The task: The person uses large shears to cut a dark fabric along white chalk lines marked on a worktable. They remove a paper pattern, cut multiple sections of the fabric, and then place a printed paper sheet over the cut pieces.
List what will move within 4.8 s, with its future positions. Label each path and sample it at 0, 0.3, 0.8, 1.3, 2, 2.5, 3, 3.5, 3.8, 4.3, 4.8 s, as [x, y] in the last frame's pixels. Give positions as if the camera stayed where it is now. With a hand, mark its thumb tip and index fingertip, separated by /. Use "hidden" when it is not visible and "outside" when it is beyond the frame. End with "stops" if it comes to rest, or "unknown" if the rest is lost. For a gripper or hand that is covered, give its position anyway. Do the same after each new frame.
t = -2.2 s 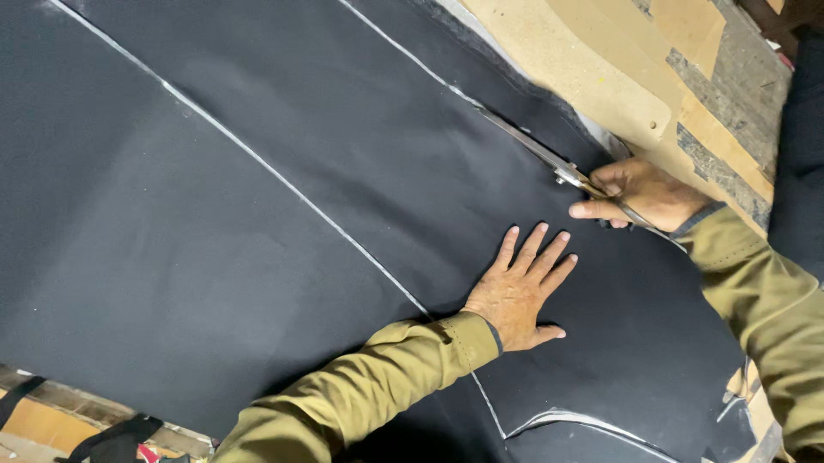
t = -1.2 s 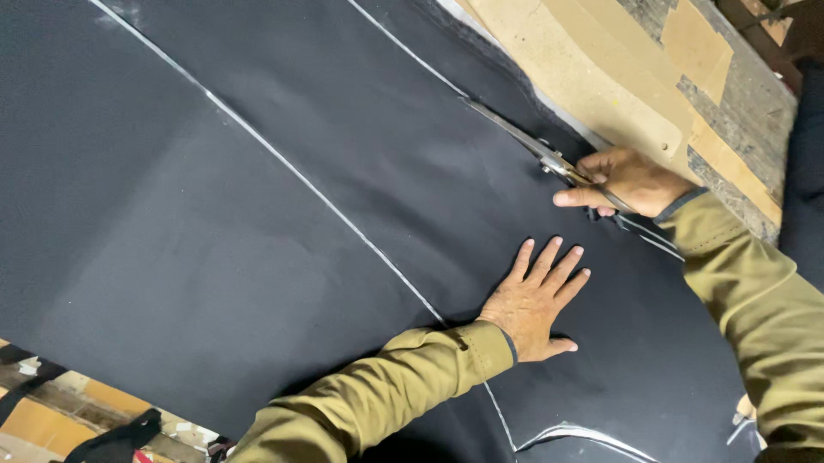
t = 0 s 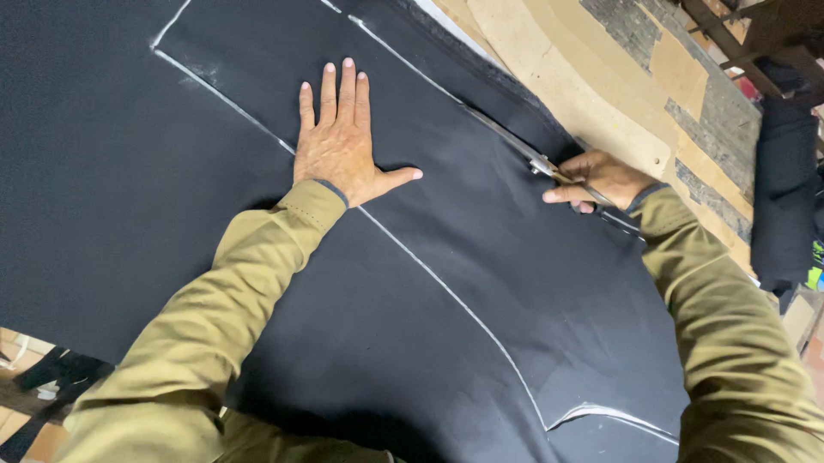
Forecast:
large metal shears: [543, 166] [541, 164] [513, 138] [512, 137] [478, 109] [451, 82] [444, 77] [411, 47] [405, 44] [382, 23] [372, 16]
left hand: [419, 175]/[357, 73] [418, 176]/[355, 72] [412, 173]/[348, 67] [407, 171]/[341, 63] [403, 168]/[333, 56] [394, 161]/[330, 47] [390, 157]/[332, 52] [385, 153]/[335, 51] [385, 150]/[336, 53] stops
right hand: [547, 198]/[566, 202] [546, 201]/[566, 202] [516, 170]/[537, 176] [517, 173]/[534, 175] [485, 151]/[506, 152] [458, 118]/[482, 127] [450, 120]/[474, 121] [416, 84]/[443, 94] [412, 88]/[440, 90] [389, 60]/[420, 72] [378, 60]/[407, 65]

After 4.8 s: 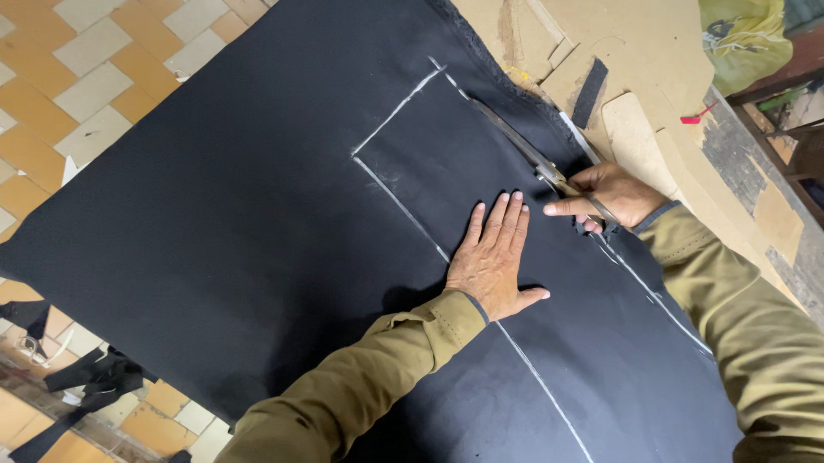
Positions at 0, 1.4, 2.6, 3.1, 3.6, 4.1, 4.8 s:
large metal shears: [548, 172] [519, 137] [558, 312] [391, 435] [387, 437] [387, 440] [368, 335]
dark trouser-shaped fabric panel: [650, 405] [650, 405] [650, 405] [615, 378] [596, 370] [589, 374] [586, 346]
left hand: [547, 291]/[521, 205] [539, 289]/[515, 202] [449, 264]/[468, 235] [380, 206]/[402, 198] [383, 192]/[397, 202] [386, 199]/[393, 201] [395, 200]/[405, 193]
right hand: [550, 211]/[568, 215] [518, 179]/[539, 185] [531, 344]/[544, 369] [355, 453]/outside [351, 446]/outside [350, 447]/outside [309, 352]/[356, 388]

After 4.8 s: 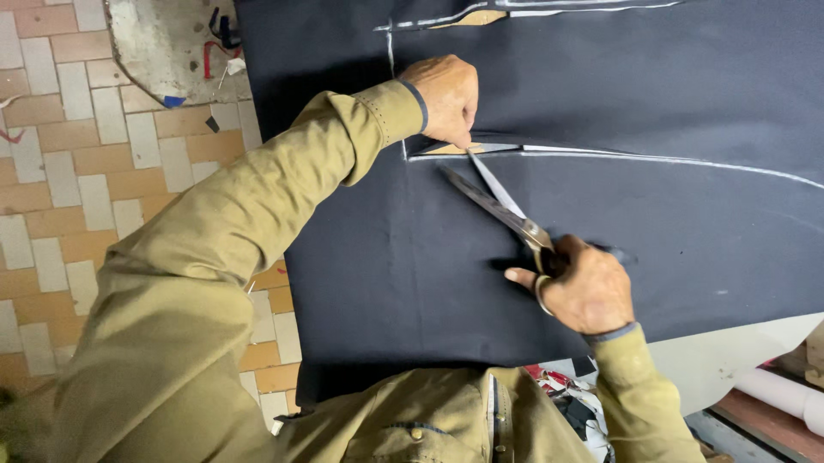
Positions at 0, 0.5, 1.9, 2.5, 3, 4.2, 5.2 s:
large metal shears: [532, 233] [443, 238] [422, 221] [411, 197] [392, 142] [381, 93] outside
left hand: [458, 139]/[459, 127] [463, 138]/[457, 121] [430, 58]/[442, 45] [326, 65]/[328, 13] [321, 62]/[316, 5] [311, 55]/outside [305, 57]/outside
right hand: [510, 274]/[556, 267] [426, 264]/[448, 280] [401, 247]/[415, 269] [385, 226]/[404, 246] [378, 165]/[392, 200] [372, 119]/[380, 152] [315, 48]/[344, 80]

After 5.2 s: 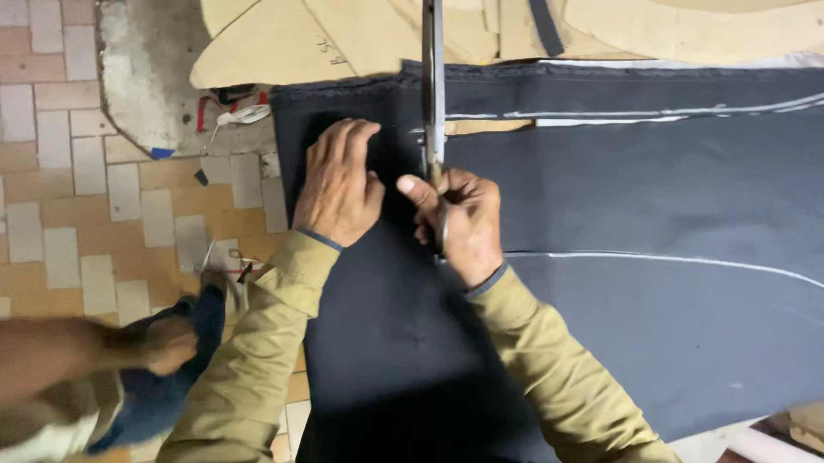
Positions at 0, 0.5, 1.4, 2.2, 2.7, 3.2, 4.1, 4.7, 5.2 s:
large metal shears: [434, 144] [593, 397] outside outside outside outside outside outside outside
dark trouser-shaped fabric panel: [695, 190] [695, 190] [790, 194] outside outside outside outside stops
long dark fabric strip: [669, 90] [669, 90] [669, 90] [669, 90] [669, 90] [669, 90] [697, 92] outside outside
left hand: [371, 177]/[370, 124] [445, 200]/[451, 158] [599, 194]/[573, 179] outside/[777, 184] outside outside [706, 101]/[698, 86] outside outside
right hand: [402, 187]/[423, 213] [577, 417]/[615, 426] outside outside outside outside outside outside outside

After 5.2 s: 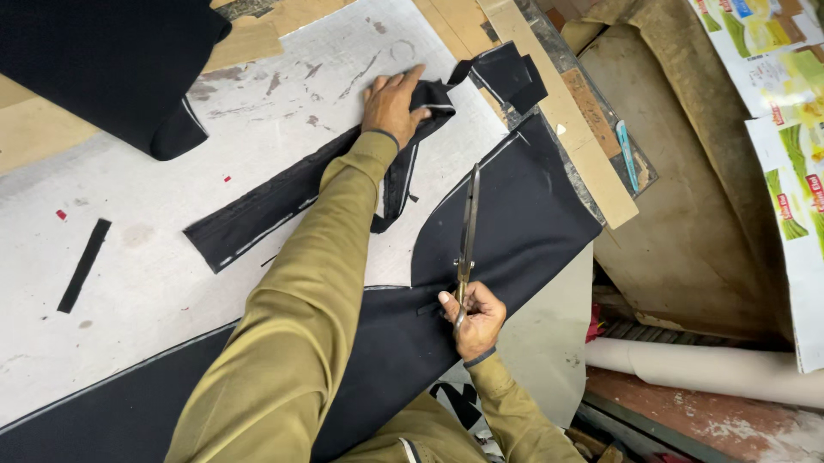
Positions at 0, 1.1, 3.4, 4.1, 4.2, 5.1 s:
large metal shears: [465, 265] [439, 170] [515, 66] stops
large dark fabric sheet: [200, 399] [200, 399] [234, 435] [212, 433] [195, 400] [170, 353]
long dark fabric strip: [386, 180] hidden outside stops
left hand: [429, 109]/[426, 56] outside unknown
right hand: [442, 293]/[459, 306] [440, 204]/[462, 209] [469, 203]/[465, 170] [503, 138]/[531, 131] [485, 88]/[497, 83] [339, 289]/[326, 217]

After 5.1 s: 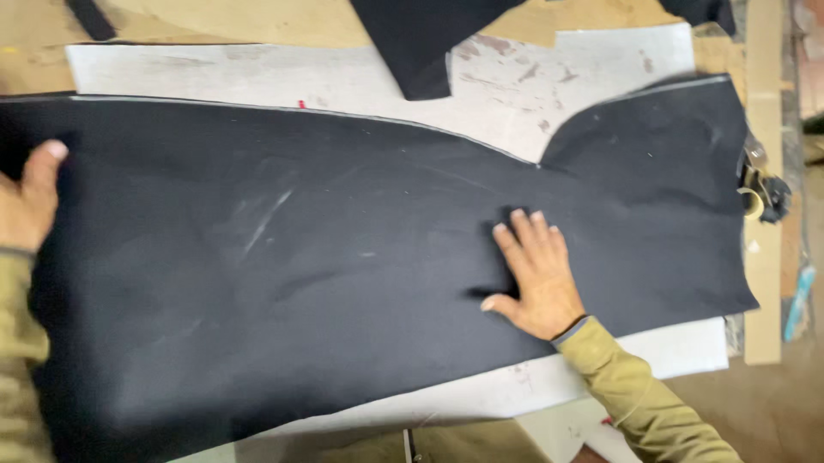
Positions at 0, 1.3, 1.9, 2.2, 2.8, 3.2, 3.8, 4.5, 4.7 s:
large dark fabric sheet: [283, 257] [317, 203] [303, 231] [290, 216] stops
colorful printed paper sheet: hidden hidden hidden hidden outside outside outside outside [720, 350]
left hand: [141, 190]/[72, 142] outside outside outside [442, 368]/[457, 305] [513, 383]/[534, 324] [512, 381]/[534, 325] [545, 323]/[550, 270] [524, 205]/[506, 183]
right hand: [488, 295]/[510, 223] [141, 347]/[131, 274] [93, 423]/[79, 341] [164, 393]/[163, 310] [581, 296]/[638, 276] [777, 344]/outside outside outside outside

